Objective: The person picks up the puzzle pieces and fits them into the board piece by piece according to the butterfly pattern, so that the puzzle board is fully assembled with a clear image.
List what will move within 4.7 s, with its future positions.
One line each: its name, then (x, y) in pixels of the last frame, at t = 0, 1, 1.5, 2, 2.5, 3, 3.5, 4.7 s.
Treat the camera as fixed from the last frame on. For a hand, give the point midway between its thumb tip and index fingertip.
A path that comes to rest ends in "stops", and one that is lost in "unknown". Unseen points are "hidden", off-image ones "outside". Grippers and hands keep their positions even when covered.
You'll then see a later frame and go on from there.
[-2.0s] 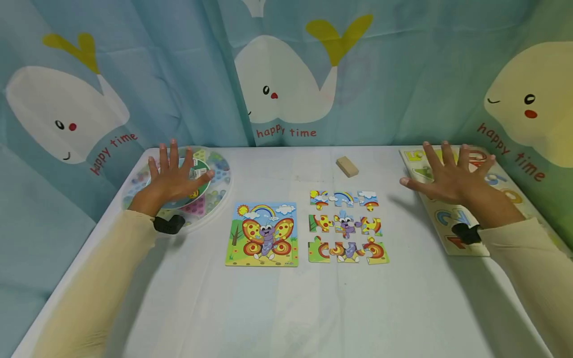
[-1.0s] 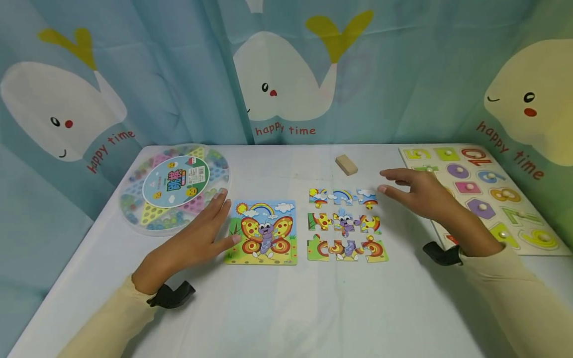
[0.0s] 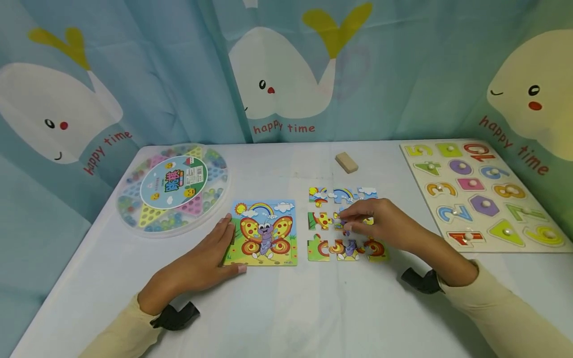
green corner puzzle piece with wing: (318, 249) (318, 249) (318, 249) (316, 249) (317, 250) (317, 249) (321, 253) (295, 244)
right hand: (353, 224) (334, 242) (328, 244) (325, 245) (326, 248) (329, 249) (331, 243) (306, 233)

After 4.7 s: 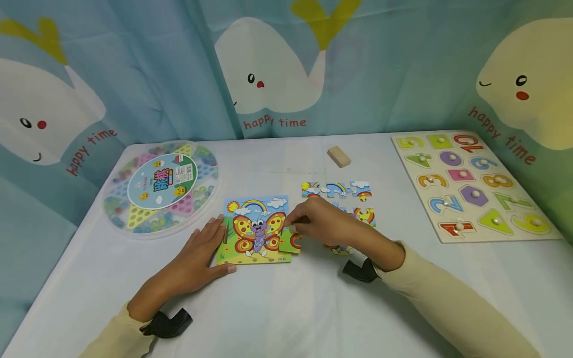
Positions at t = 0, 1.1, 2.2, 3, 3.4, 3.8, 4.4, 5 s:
green corner puzzle piece with wing: (289, 241) (244, 245) (235, 247) stops
right hand: (300, 229) (254, 232) (243, 235) (243, 237) (244, 236) (248, 235) (279, 218) (309, 221)

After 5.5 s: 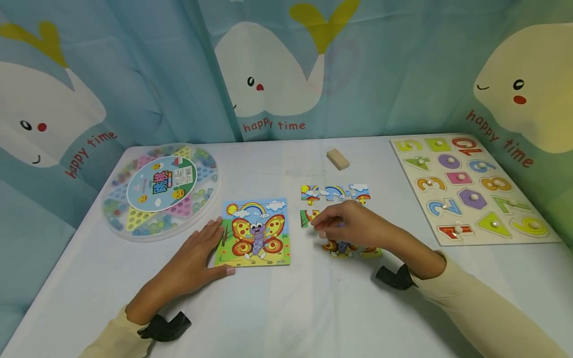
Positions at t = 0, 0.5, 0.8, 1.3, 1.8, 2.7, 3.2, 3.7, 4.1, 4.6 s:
puzzle piece with butterfly's lower body: (340, 248) (340, 248) (340, 248) (336, 250) (336, 250) (335, 254) (333, 254) (319, 253) (307, 251) (292, 246)
right hand: (329, 232) (347, 235) (355, 236) (349, 243) (346, 250) (346, 252) (343, 250) (329, 248) (316, 244) (301, 239)

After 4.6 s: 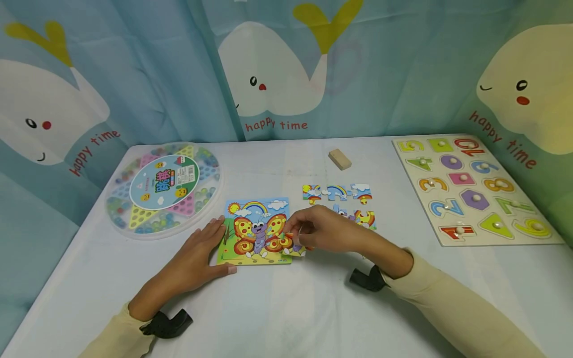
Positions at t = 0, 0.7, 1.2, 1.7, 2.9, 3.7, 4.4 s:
puzzle piece with butterfly's lower body: (294, 245) (271, 246) (260, 248) (256, 249) stops
right hand: (302, 239) (280, 240) (270, 242) (263, 244) (261, 242) (260, 245) (262, 238)

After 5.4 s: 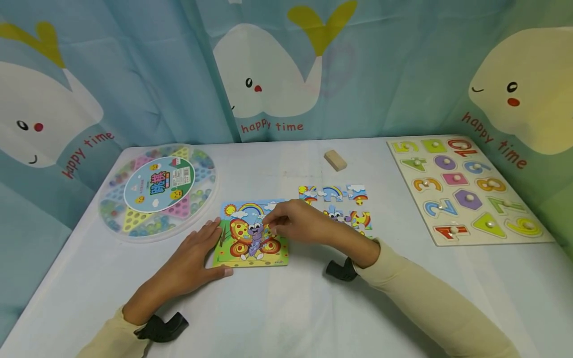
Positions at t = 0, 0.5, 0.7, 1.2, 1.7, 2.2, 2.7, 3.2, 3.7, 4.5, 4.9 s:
right hand: (279, 228) (295, 231) (300, 233) (321, 239) (347, 240) (366, 237) (371, 237) (371, 243) (372, 245) (375, 243) (370, 241)

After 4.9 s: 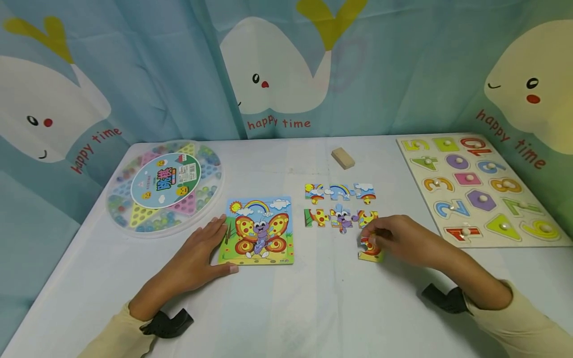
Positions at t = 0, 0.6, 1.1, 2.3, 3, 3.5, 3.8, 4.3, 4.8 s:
corner puzzle piece with red wing: (370, 250) (352, 248) (346, 248) (305, 245) (286, 245) (278, 245) stops
right hand: (378, 241) (358, 240) (350, 241) (311, 236) (292, 234) (285, 234) stops

